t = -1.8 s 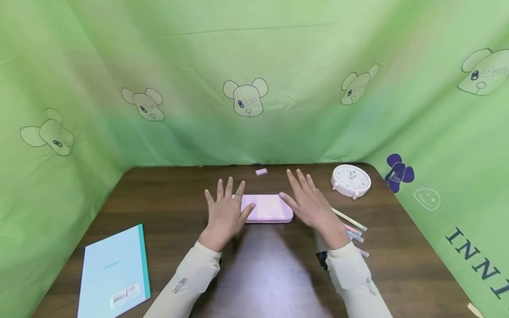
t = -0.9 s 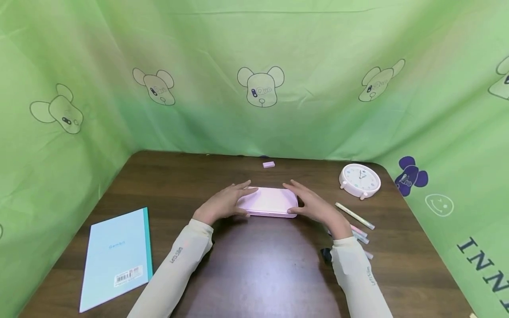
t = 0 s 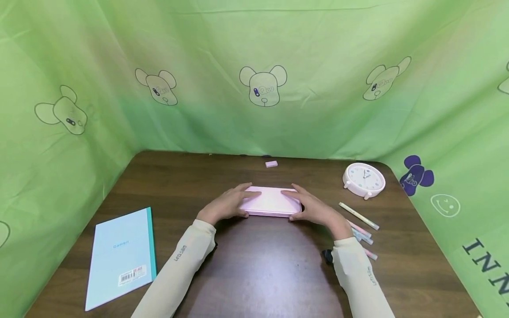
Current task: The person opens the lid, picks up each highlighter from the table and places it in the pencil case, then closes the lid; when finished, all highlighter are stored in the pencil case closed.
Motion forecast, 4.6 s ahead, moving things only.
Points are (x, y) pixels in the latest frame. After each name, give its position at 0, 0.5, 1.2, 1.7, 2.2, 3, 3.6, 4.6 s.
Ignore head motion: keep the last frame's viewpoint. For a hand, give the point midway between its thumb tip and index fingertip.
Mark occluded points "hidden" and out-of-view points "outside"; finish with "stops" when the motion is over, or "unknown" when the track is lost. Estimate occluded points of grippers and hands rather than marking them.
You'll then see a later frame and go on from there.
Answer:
left hand: (257, 205) (257, 205) (257, 205) (256, 206) (257, 206) (257, 206) (256, 203) (248, 198)
right hand: (290, 206) (291, 206) (291, 205) (292, 207) (293, 208) (294, 207) (294, 202) (302, 186)

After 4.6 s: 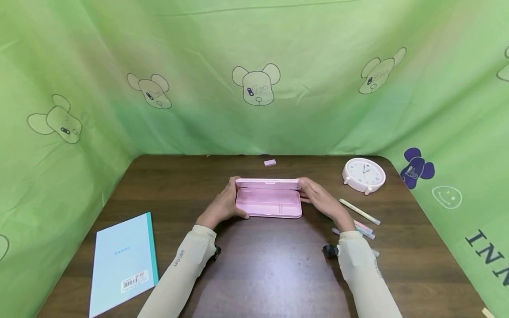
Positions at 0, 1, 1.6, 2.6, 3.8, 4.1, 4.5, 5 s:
yellow highlighter: (360, 211) (360, 211) (358, 211) (317, 195) (257, 199) (259, 199) stops
right hand: (301, 184) (353, 192) (379, 219) (334, 200) (272, 194) (275, 193) (305, 196) (370, 216)

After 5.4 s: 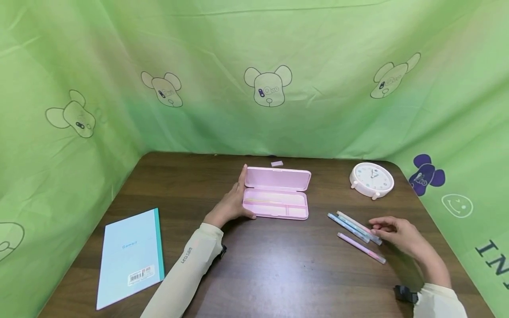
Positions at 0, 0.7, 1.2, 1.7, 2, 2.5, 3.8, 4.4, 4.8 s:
peach-pink highlighter: (358, 224) (358, 223) (355, 214) (313, 204) (291, 198) (266, 193) (271, 195) stops
right hand: (379, 230) (378, 232) (373, 225) (329, 208) (307, 202) (281, 197) (367, 221) (380, 239) (379, 239)

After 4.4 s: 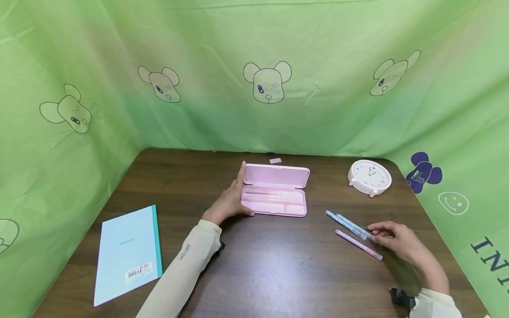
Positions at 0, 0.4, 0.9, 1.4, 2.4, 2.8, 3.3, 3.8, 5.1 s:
pale teal highlighter: (357, 228) (357, 226) (330, 206) (278, 195) (263, 194) (263, 194) (263, 194) (263, 194) hidden
blue highlighter: (346, 225) (346, 225) (346, 225) (346, 225) (346, 225) (346, 225) (348, 226) (347, 226) (269, 194)
right hand: (377, 236) (377, 236) (349, 213) (298, 197) (318, 201) (362, 227) (367, 237) (366, 236) (291, 196)

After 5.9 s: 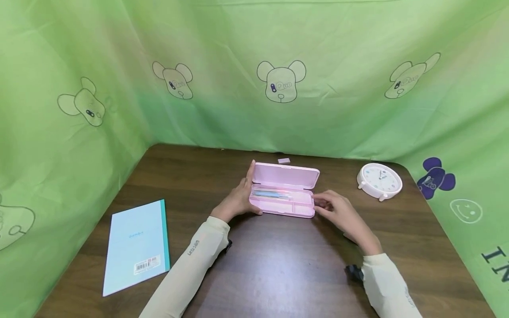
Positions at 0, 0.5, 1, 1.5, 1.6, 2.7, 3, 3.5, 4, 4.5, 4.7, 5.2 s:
purple highlighter: (368, 249) (368, 249) (367, 249) (367, 248) (365, 246) (296, 195) (279, 189) (278, 191) (278, 191) hidden hidden hidden
left hand: (262, 187) (262, 187) (262, 187) (261, 187) (261, 187) (262, 188) (262, 188) (262, 188) (262, 188) (264, 198) stops
right hand: (318, 204) (377, 240) (391, 258) (391, 260) (390, 258) (313, 199) (298, 196) (304, 194) (325, 176) (316, 194) (315, 202) (314, 203)

